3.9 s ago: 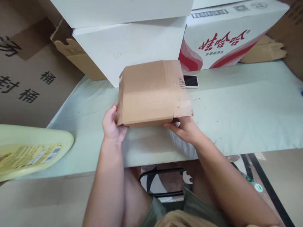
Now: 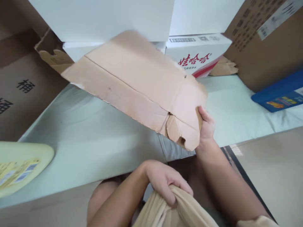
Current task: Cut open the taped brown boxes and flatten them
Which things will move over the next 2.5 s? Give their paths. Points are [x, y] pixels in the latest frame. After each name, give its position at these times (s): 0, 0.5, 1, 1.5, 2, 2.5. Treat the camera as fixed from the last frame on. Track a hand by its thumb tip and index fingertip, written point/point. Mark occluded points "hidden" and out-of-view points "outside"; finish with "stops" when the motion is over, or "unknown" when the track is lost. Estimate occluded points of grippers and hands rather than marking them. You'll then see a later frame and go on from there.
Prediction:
brown cardboard box: hidden [272, 69] [227, 50] [227, 50] hidden hidden
brown cardboard box with notched flaps: [53, 54] [53, 54] [53, 54] [53, 54] [52, 65] [35, 83]
left hand: [162, 215]/[181, 209] [158, 218]/[177, 206] [163, 202]/[175, 190] [146, 221]/[173, 206] [86, 208]/[93, 217] [85, 221]/outside

